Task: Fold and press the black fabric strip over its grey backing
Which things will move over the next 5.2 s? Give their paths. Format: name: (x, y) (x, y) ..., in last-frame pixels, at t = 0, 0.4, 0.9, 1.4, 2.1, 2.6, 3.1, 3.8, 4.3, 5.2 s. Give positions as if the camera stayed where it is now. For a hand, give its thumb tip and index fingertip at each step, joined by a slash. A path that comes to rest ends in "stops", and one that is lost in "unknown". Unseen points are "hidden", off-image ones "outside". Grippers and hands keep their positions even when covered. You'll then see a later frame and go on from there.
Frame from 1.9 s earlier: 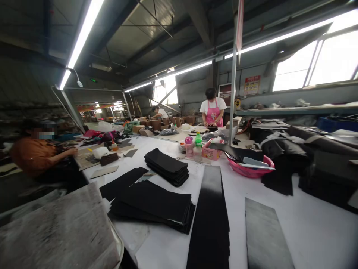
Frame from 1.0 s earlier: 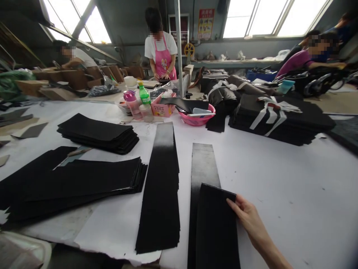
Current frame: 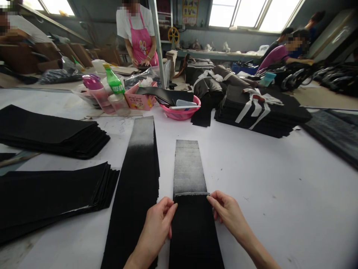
black fabric strip: (195, 239) (194, 234) (193, 229) (194, 228) (195, 230) (196, 230) (196, 230) (197, 230) (197, 232) (196, 235)
left hand: (178, 203)/(176, 214) (178, 197)/(174, 209) (177, 196)/(173, 207) (176, 195)/(172, 208) (178, 195)/(173, 208) (180, 195)/(173, 208) (180, 196)/(173, 209) (180, 196)/(173, 208) (180, 197)/(174, 209) (176, 199)/(176, 195)
right hand: (208, 196)/(211, 206) (207, 192)/(210, 201) (204, 191)/(209, 200) (204, 190)/(209, 200) (205, 190)/(210, 199) (207, 191)/(210, 198) stops

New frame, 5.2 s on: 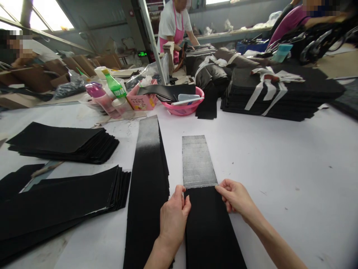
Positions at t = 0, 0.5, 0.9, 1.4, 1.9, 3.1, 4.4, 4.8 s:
black fabric strip: (210, 233) (210, 237) (211, 243) (210, 242) (211, 243) (212, 245) (213, 243) (212, 240)
left hand: (186, 197)/(186, 193) (185, 199)/(191, 190) (185, 201)/(192, 190) (188, 193)/(189, 195) (188, 192)/(194, 184) (190, 193)/(186, 190) (190, 192)/(194, 188) (189, 196)/(196, 188)
right hand: (216, 187)/(222, 192) (218, 186)/(225, 190) (216, 185)/(216, 188) (205, 187)/(204, 185) (205, 188)/(204, 187) (210, 189)/(210, 189) (205, 188)/(200, 188) (207, 191)/(199, 190)

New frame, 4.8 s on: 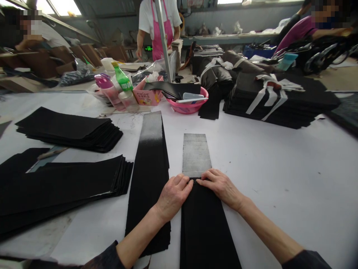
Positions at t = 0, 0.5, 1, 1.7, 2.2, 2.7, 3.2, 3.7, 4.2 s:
left hand: (187, 187)/(194, 181) (190, 188)/(197, 180) (193, 189)/(201, 180) (195, 188)/(206, 180) (196, 188)/(208, 180) (197, 188)/(209, 181) (193, 186)/(198, 181) (185, 188)/(190, 183) (184, 191)/(190, 183)
right hand: (204, 184)/(197, 183) (206, 184)/(200, 183) (210, 183)/(204, 183) (214, 184)/(210, 184) (220, 185)/(213, 184) (221, 185)/(213, 181) (209, 185)/(203, 181) (203, 185)/(192, 182) (204, 186)/(193, 184)

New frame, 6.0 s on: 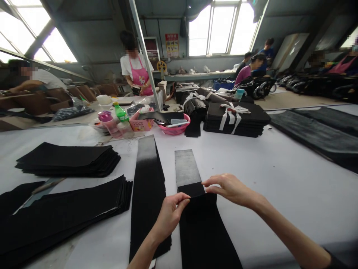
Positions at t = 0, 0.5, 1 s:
black fabric strip: (205, 232) (227, 169) (113, 197)
left hand: (190, 198)/(192, 204) (210, 243)/(210, 233) (35, 222)/(44, 207)

